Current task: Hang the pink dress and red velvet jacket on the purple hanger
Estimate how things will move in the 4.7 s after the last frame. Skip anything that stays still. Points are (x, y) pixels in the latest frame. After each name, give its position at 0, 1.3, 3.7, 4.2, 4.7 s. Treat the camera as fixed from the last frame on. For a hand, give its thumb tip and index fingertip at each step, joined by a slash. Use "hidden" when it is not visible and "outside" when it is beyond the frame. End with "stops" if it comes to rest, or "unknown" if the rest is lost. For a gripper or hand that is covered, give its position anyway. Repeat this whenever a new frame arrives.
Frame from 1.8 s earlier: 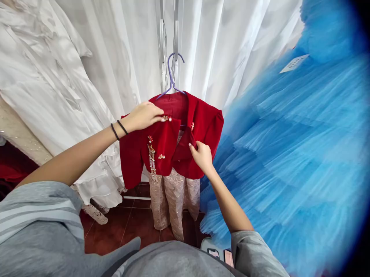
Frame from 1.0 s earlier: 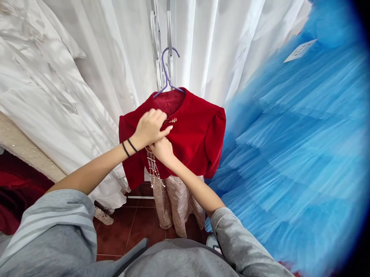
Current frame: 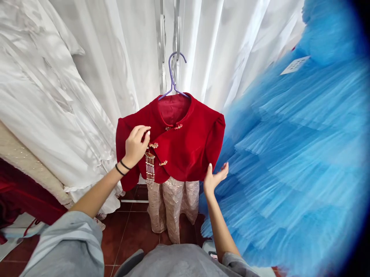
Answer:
red velvet jacket: (172, 142) hidden hidden (170, 243) hidden
pink brocade dress: (172, 199) (172, 199) hidden hidden (182, 199)

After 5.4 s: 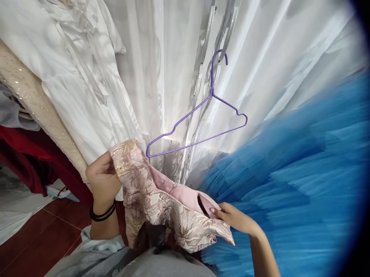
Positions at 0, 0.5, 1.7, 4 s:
pink brocade dress: (165, 212) (173, 196) (199, 179) (186, 193)
left hand: (138, 160)/(130, 146) (165, 135)/(158, 135) (145, 106)/(145, 106) (160, 220)/(164, 218)
right hand: (209, 207)/(219, 217) (240, 188)/(238, 184) (264, 137)/(262, 141) (159, 242)/(162, 212)

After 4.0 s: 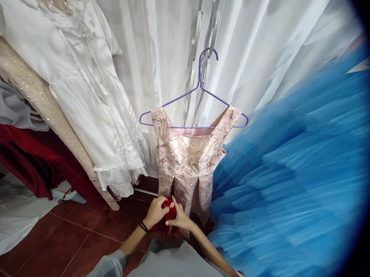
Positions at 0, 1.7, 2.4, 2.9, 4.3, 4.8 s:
red velvet jacket: (170, 211) (93, 179) (134, 113) (165, 140) (161, 145) (162, 143)
left hand: (165, 206)/(169, 205) (35, 123)/(29, 127) (115, 88)/(113, 90) (179, 107)/(173, 103) (170, 108)/(169, 108) (173, 106)/(172, 104)
right hand: (166, 226)/(167, 201) (99, 155)/(100, 153) (164, 68)/(165, 72) (179, 81)/(180, 85) (182, 145)/(183, 145) unknown

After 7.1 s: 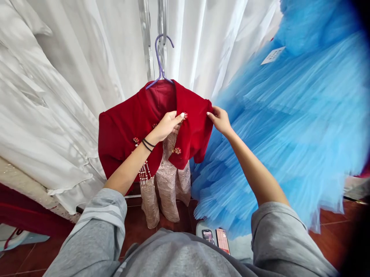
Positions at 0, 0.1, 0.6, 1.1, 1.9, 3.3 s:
red velvet jacket: (156, 127) (158, 127) (158, 128) (162, 135) (165, 133) (161, 134)
left hand: (184, 115)/(183, 120) (181, 116)/(180, 122) (156, 129)/(166, 122) (166, 120)/(163, 117) (168, 106)/(171, 101) (154, 120)/(150, 124)
right hand: (207, 111)/(206, 111) (210, 113)/(209, 115) (182, 144)/(192, 126) (186, 154)/(181, 146) (146, 147)/(146, 136) (185, 168)/(184, 172)

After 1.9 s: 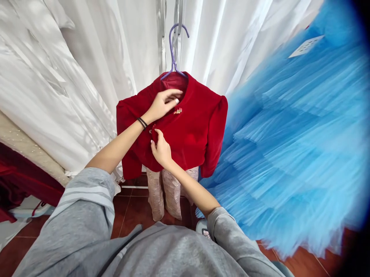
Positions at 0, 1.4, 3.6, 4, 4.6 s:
left hand: (178, 101)/(181, 96) (163, 114)/(159, 119) unknown
right hand: (153, 141)/(154, 130) (190, 166)/(190, 170) unknown

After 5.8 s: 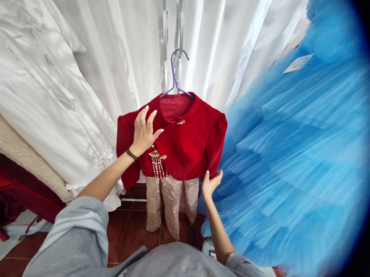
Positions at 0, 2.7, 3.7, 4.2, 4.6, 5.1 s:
red velvet jacket: (172, 141) (166, 238) stops
pink brocade dress: (171, 199) (171, 199) (166, 214) (165, 206) (164, 197) (162, 177)
left hand: (161, 129)/(153, 112) (130, 116)/(127, 109) unknown
right hand: (207, 166)/(220, 164) (214, 131)/(216, 125) (191, 191)/(191, 194) unknown

